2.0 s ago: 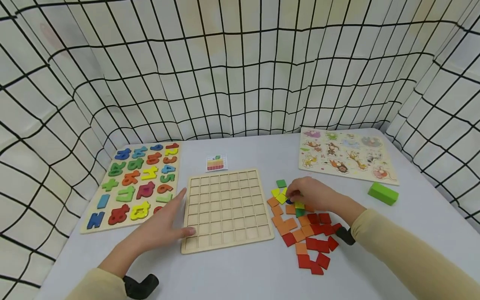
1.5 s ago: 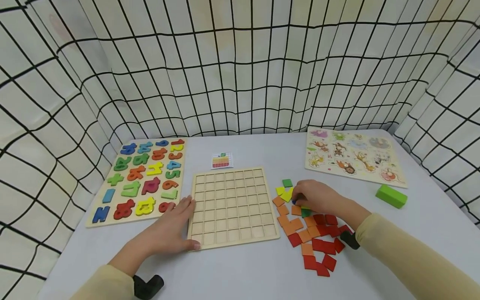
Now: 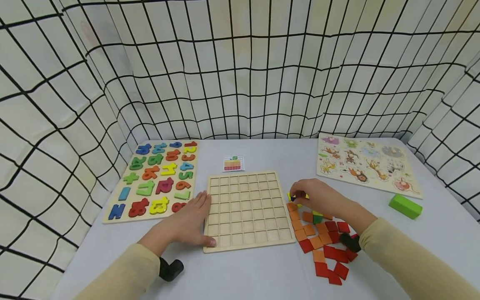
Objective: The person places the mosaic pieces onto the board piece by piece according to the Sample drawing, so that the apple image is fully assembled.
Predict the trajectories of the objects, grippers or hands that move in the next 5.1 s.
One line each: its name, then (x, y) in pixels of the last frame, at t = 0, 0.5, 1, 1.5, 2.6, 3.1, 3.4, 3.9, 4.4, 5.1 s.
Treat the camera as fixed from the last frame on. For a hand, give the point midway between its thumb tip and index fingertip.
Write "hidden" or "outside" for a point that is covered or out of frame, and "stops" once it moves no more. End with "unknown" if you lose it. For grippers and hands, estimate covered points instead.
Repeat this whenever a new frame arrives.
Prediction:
dark blue quarter-circle tile: (293, 198) (276, 184) (241, 184) (235, 188) stops
right hand: (284, 201) (265, 187) (232, 181) (226, 185) (270, 175) (280, 197) (279, 198) (290, 186) (295, 189) (321, 202)

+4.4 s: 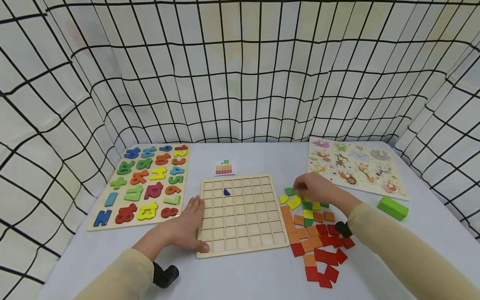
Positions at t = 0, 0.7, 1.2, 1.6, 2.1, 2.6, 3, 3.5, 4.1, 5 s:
green quarter-circle tile: (325, 204) (324, 202) (275, 181) (240, 180) (237, 183) stops
green square tile: (307, 206) (307, 206) (307, 206) (307, 206) (307, 206) (307, 206) (307, 206) (307, 206) (306, 206) (265, 182)
right hand: (286, 192) (312, 204) (266, 181) (232, 179) (228, 181) (229, 182) (244, 180) (294, 199) (294, 206) (254, 180)

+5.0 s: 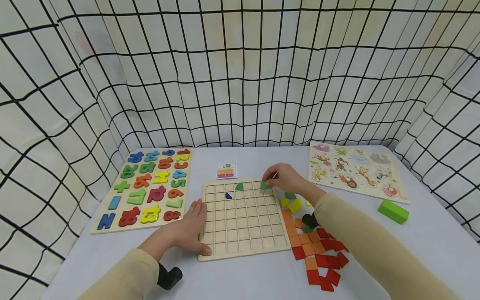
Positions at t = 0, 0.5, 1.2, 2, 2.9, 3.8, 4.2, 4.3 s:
green square tile: (265, 185) (248, 185) stops
green quarter-circle tile: (308, 229) (308, 229) (308, 229) (308, 229) (310, 227) (285, 205) (260, 191) (254, 191)
right hand: (255, 183) (238, 181) (237, 184) (294, 207) (298, 228) (273, 206) (251, 190) (245, 188)

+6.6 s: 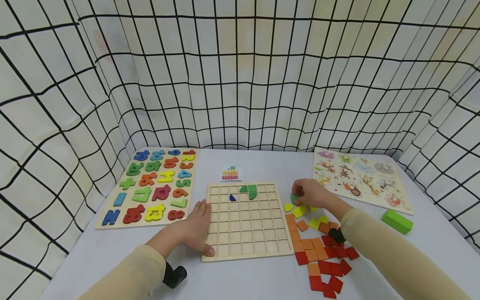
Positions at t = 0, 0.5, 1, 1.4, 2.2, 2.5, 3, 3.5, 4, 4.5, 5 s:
green square tile: (295, 198) (265, 188) (243, 195) stops
yellow quarter-circle tile: (313, 208) (313, 208) (313, 208) (313, 208) (313, 208) (313, 208) (313, 208) (313, 208) (313, 207) (314, 206) (294, 194)
right hand: (285, 199) (256, 187) (233, 193) (233, 194) (236, 200) (242, 196) (284, 199) (297, 203) (300, 204) (302, 209) (280, 194)

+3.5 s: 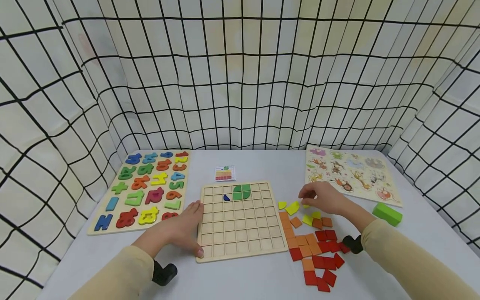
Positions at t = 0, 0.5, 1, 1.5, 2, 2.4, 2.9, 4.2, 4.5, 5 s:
yellow quarter-circle tile: (305, 206) (306, 204) (307, 203) (287, 191) (244, 190) (213, 203) (208, 207) stops
right hand: (290, 200) (293, 202) (295, 206) (273, 193) (233, 191) (207, 202) (200, 205) (270, 194) (284, 206) (282, 211)

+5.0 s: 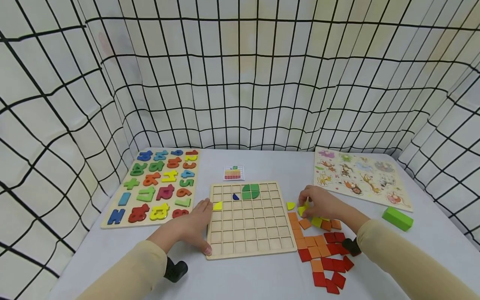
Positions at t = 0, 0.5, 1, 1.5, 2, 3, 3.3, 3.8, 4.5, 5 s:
yellow square tile: (302, 210) (280, 202) (235, 202) (227, 205) stops
yellow square tile: (291, 206) (291, 206) (291, 206) (291, 206) (291, 206) (291, 206) (289, 204) (284, 196) (242, 201) (237, 205)
right hand: (291, 212) (271, 201) (227, 199) (220, 201) (219, 204) (282, 202) (279, 206) (269, 193) (231, 200) (228, 203)

